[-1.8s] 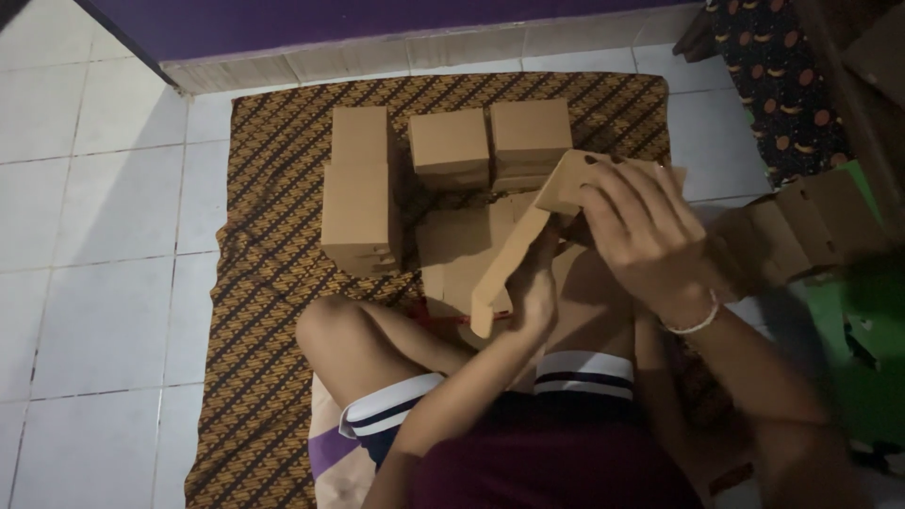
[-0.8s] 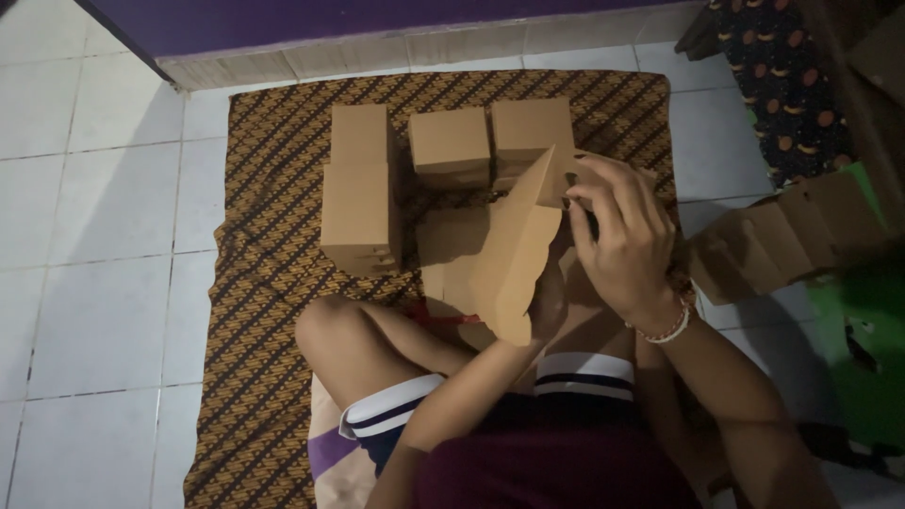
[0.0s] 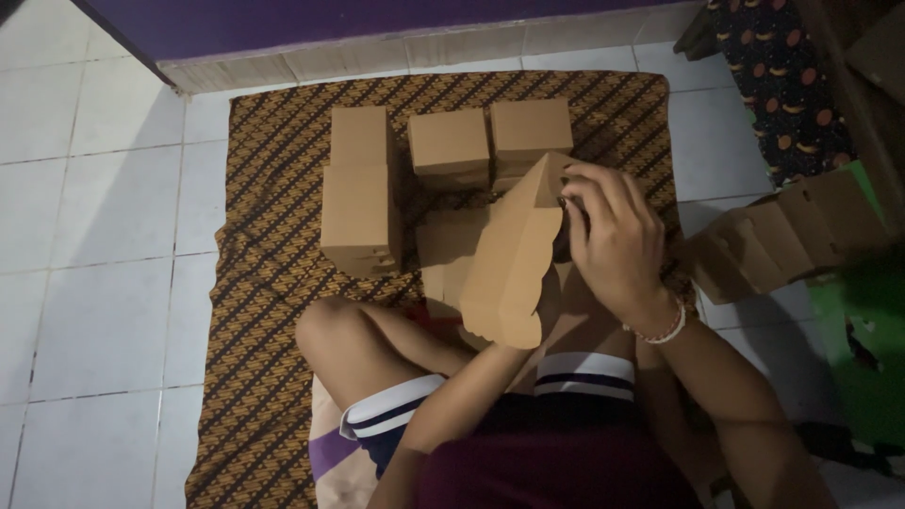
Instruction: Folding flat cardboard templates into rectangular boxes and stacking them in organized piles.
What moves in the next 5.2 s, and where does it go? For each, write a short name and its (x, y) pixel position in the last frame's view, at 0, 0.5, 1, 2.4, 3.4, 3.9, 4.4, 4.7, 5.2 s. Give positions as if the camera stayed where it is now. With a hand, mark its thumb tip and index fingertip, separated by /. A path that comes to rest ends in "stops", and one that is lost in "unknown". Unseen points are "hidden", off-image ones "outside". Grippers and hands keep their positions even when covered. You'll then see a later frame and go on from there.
brown cardboard box template with scalloped flap: (534, 243) (531, 241) (531, 233) (498, 210) (501, 239) (510, 235) stops
left hand: (556, 268)/(562, 243) (543, 269)/(553, 239) (539, 262)/(531, 244) (552, 236)/(537, 224) (504, 214)/(512, 209) (488, 208)/(487, 217) (497, 227)/(498, 208) (506, 228)/(505, 208) (513, 229)/(507, 209)
right hand: (561, 191)/(568, 196) (560, 203)/(560, 203) (549, 203)/(559, 211) (511, 270)/(511, 263) (554, 183)/(555, 181) (541, 196)/(542, 196) (552, 200)/(548, 198) (545, 204)/(545, 205) (542, 209)/(541, 210)

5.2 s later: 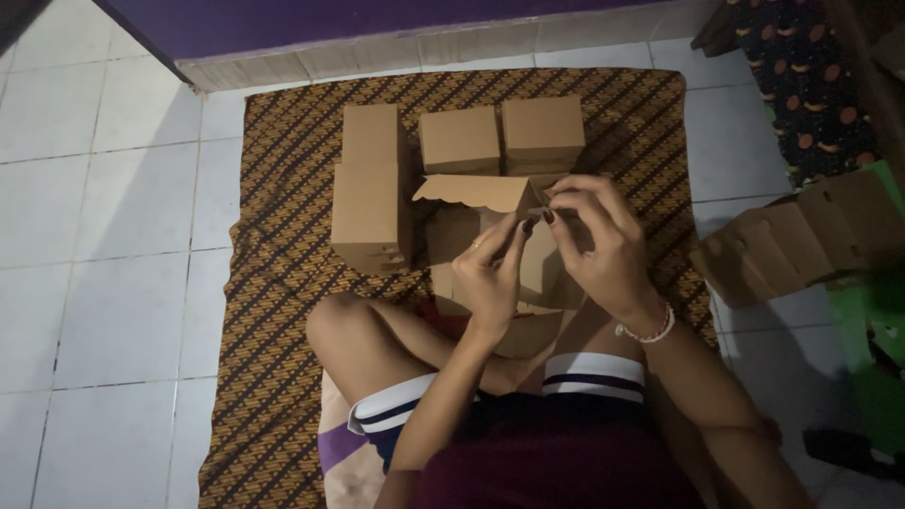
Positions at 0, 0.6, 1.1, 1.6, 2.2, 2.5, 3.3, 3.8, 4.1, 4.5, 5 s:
brown cardboard box template with scalloped flap: (520, 238) (515, 237) (508, 229) (511, 222) (524, 224) (522, 244) (532, 253) (534, 256) (514, 257) (508, 260) (499, 260)
left hand: (521, 227)/(515, 206) (521, 229)/(520, 210) (517, 229)/(507, 202) (511, 227)/(500, 201) (480, 220)/(501, 203) (436, 208)/(455, 206) (536, 247)/(533, 230) (533, 252)/(537, 236) (532, 248)/(543, 248) (537, 239)/(547, 243) (527, 230)/(543, 232)
right hand: (551, 206)/(550, 207) (547, 210)/(547, 207) (539, 214)/(537, 214) (527, 233)/(519, 220) (556, 231)/(573, 167) (575, 256)/(584, 193) (519, 243)/(535, 225) (526, 234)/(541, 231) (530, 218)/(545, 218) (536, 209)/(549, 206) (546, 215)/(544, 210)

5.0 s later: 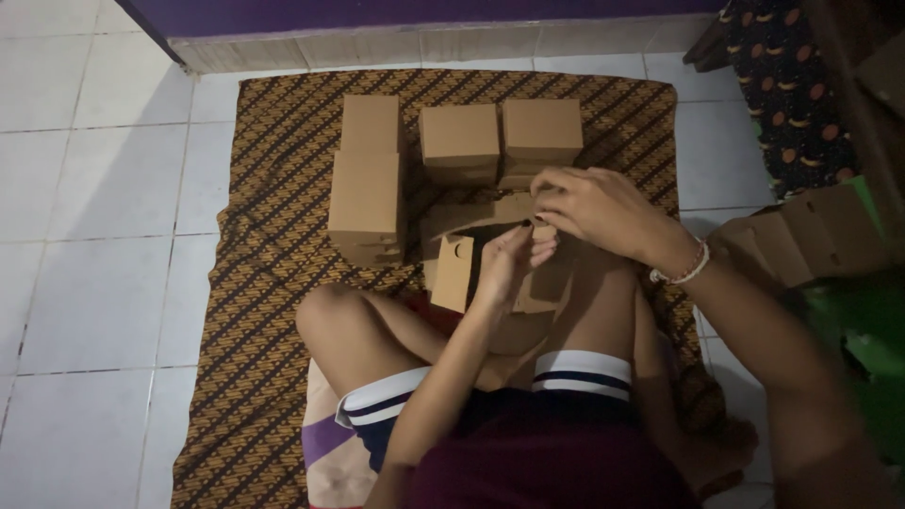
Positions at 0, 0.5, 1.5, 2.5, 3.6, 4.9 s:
brown cardboard box template with scalloped flap: (498, 257) (497, 254) (497, 251) (507, 251) (509, 251) (506, 241)
left hand: (527, 229)/(542, 232) (527, 224)/(540, 227) (528, 220)/(539, 224) (532, 222)/(533, 221) (544, 232)/(520, 244) (590, 271)/(575, 260)
right hand: (548, 214)/(546, 209) (547, 207)/(547, 205) (546, 203)/(551, 199) (547, 213)/(545, 202) (546, 208)/(552, 201) (514, 252)/(513, 210)

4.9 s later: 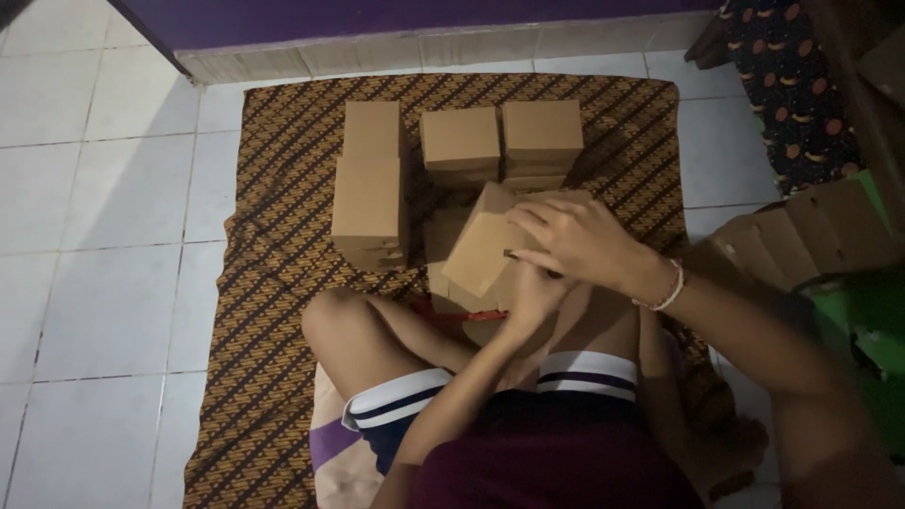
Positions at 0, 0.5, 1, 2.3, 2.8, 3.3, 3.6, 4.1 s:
left hand: (591, 272)/(576, 261) (551, 262)/(548, 256) (483, 225)/(492, 246) (518, 240)/(514, 240) (544, 242)/(532, 234) (513, 230)/(519, 242) (511, 225)/(514, 249) (513, 223)/(517, 240)
right hand: (514, 254)/(512, 213) (537, 208)/(534, 199) (550, 202)/(526, 187) (522, 213)/(521, 210) (532, 204)/(529, 200) (533, 195)/(535, 193) stops

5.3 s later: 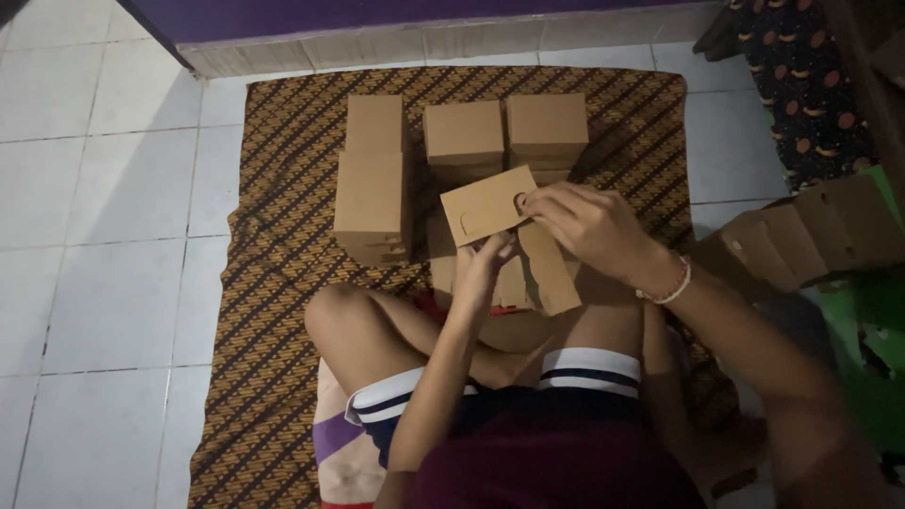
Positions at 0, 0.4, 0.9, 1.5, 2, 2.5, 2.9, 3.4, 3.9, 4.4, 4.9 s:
brown cardboard box template with scalloped flap: (509, 229) (509, 229) (504, 228) (503, 225) (499, 231) (499, 230) (497, 239) (491, 239) (490, 238) (485, 235) (489, 230)
left hand: (515, 235)/(501, 216) (516, 231)/(496, 215) (503, 210)/(504, 218) (476, 215)/(485, 214) (497, 241)/(490, 213) (435, 264)/(411, 238) (456, 277)/(441, 248) (450, 266)/(432, 245) (475, 267)/(447, 239) (477, 255)/(442, 225) (477, 247)/(441, 214)
right hand: (533, 211)/(532, 208) (535, 225)/(530, 214) (550, 243)/(534, 210) (566, 266)/(567, 228) (575, 220)/(581, 198) (598, 204)/(590, 200) (569, 217)/(583, 195) (554, 269)/(559, 184) (544, 262)/(538, 202) (534, 282)/(515, 211) (533, 289)/(524, 207)

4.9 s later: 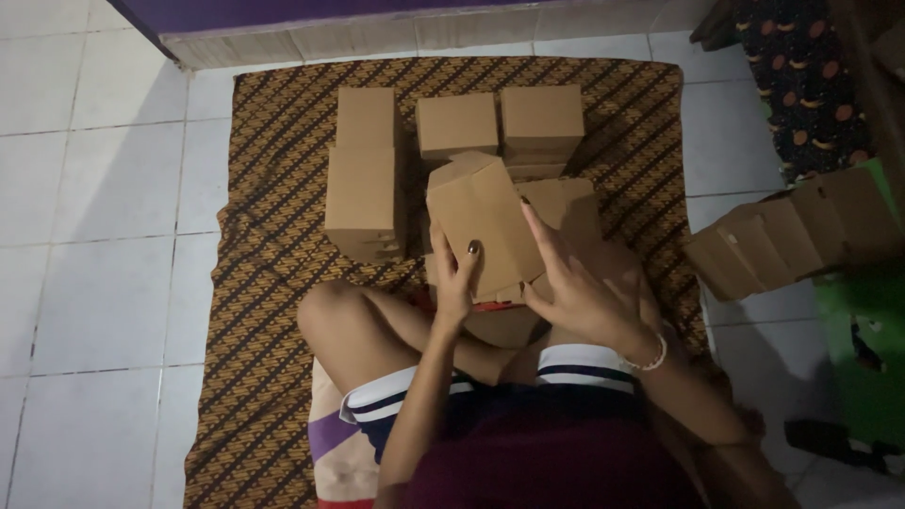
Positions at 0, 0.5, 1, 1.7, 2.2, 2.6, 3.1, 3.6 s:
brown cardboard box template with scalloped flap: (486, 226) (484, 227) (490, 228) (490, 259) (480, 240) (499, 191) (384, 85) (376, 115)
left hand: (474, 243)/(437, 208) (486, 238)/(442, 201) (483, 294)/(488, 298) (465, 256)/(431, 217) (459, 262)/(407, 236) (412, 316)/(348, 297) (359, 287)/(343, 281) (359, 284)/(347, 281)
right hand: (533, 287)/(523, 203) (516, 293)/(518, 205) (497, 299)/(527, 206) (498, 293)/(469, 278) (526, 260)/(552, 230) (527, 180)/(572, 157) (410, 70)/(432, 41) (395, 97)/(406, 72)

